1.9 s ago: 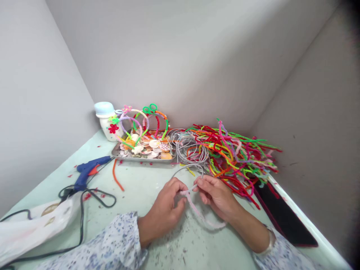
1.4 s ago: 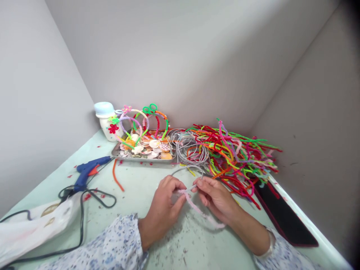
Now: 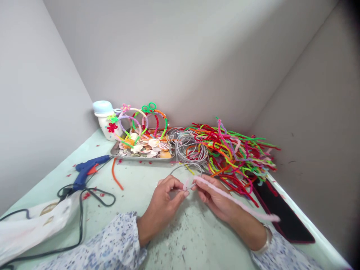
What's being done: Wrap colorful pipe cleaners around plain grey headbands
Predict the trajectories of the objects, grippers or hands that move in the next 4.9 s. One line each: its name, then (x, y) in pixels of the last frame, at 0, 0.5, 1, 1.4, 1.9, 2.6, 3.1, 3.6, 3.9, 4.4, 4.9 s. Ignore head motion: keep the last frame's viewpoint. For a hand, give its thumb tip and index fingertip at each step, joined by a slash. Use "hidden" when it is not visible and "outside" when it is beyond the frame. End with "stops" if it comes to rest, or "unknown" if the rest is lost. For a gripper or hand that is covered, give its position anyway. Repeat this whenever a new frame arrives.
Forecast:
light pink pipe cleaner: (225, 195) (219, 174) (212, 157) (212, 161) (212, 163) (211, 158) (205, 156) (204, 163) (204, 160) (202, 160) (200, 163)
left hand: (186, 191)/(184, 192) (186, 190)/(183, 196) (186, 188)/(183, 193) (185, 188)/(181, 196) (180, 185)/(181, 182) (185, 189)/(187, 188) (186, 189)/(188, 185) (185, 189)/(188, 187) (185, 190)/(189, 189) (184, 188)/(185, 187) (184, 189)/(186, 191)

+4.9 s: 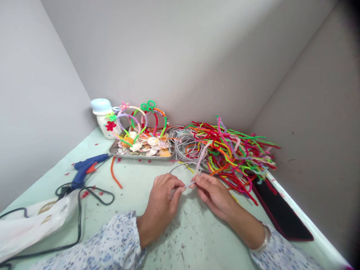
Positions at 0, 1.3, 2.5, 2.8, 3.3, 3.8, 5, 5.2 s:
light pink pipe cleaner: (199, 161) (195, 168) (220, 201) (219, 187) (222, 193) (224, 211) (187, 163) (186, 161)
left hand: (183, 187)/(185, 189) (178, 182)/(179, 187) (175, 178)/(177, 184) (181, 185)/(183, 189) (186, 189)/(186, 196) (187, 194)/(188, 195) (185, 190)/(182, 194) (186, 190)/(182, 196)
right hand: (195, 177)/(196, 184) (205, 168)/(201, 174) (191, 203)/(183, 200) (195, 182)/(193, 177) (192, 181)/(195, 191) stops

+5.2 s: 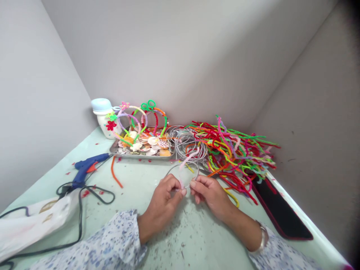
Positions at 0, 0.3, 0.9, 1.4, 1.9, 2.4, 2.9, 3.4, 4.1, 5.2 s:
light pink pipe cleaner: (186, 160) (186, 163) (185, 161) (189, 161) (188, 160) (190, 160) (189, 158) (189, 157) (192, 158) (193, 161)
left hand: (186, 189)/(182, 195) (185, 189)/(182, 193) (185, 188)/(181, 195) (185, 187)/(182, 193) (183, 187)/(181, 189) (182, 186)/(186, 189) (182, 187)/(187, 185) (184, 186)/(187, 183) (184, 186)/(186, 184) (183, 186)/(184, 189)

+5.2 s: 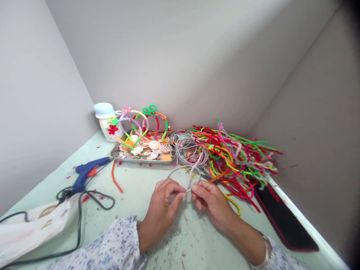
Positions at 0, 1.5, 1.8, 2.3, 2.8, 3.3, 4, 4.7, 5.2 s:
light pink pipe cleaner: (194, 167) (196, 172) (196, 172) (194, 174) (188, 180) (211, 190) (218, 203) (223, 213) (217, 204)
left hand: (184, 192)/(185, 195) (185, 192)/(186, 198) (185, 192)/(187, 199) (178, 185)/(180, 191) (174, 182)/(177, 186) (174, 180)/(175, 185) (184, 190)/(186, 197) (186, 196)/(187, 199) (184, 194)/(184, 196)
right hand: (192, 186)/(193, 197) (197, 179)/(196, 190) (196, 180)/(196, 192) (196, 184)/(189, 186) (192, 207)/(189, 198) (183, 214)/(179, 210) (195, 189)/(190, 184) stops

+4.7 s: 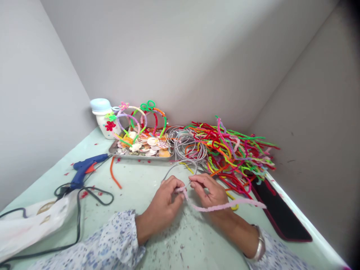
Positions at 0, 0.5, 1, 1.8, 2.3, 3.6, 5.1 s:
light pink pipe cleaner: (220, 207) (216, 198) (203, 174) (186, 164) (186, 163) (187, 166) (189, 165)
left hand: (184, 191)/(185, 194) (182, 189)/(183, 191) (181, 189)/(180, 189) (184, 189)/(180, 193) (184, 188)/(179, 193) (184, 190)/(181, 198) (184, 189)/(186, 187)
right hand: (194, 183)/(189, 180) (193, 183)/(189, 181) (193, 184)/(188, 183) (191, 186)/(187, 185) (191, 186)/(187, 185) (195, 174)/(195, 179) (199, 172)/(199, 176)

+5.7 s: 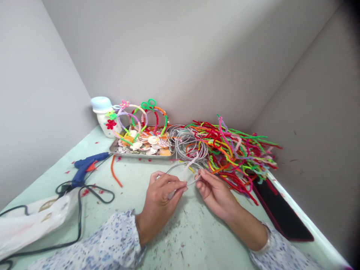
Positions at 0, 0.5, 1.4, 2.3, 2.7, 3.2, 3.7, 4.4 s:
light pink pipe cleaner: (191, 162) (194, 163) (196, 167) (195, 169) (197, 189) (208, 190) (214, 208) (214, 204)
left hand: (185, 188)/(188, 185) (185, 190)/(188, 189) (184, 188)/(186, 189) (179, 181)/(180, 186) (175, 178)/(176, 181) (177, 179)/(178, 184) (184, 187)/(185, 192) (182, 189)/(182, 191)
right hand: (201, 172)/(200, 174) (200, 173)/(201, 174) (200, 173)/(201, 173) (196, 176)/(192, 173) (188, 208)/(190, 199) (192, 189)/(190, 174) (194, 180)/(191, 176) (194, 181)/(190, 179)

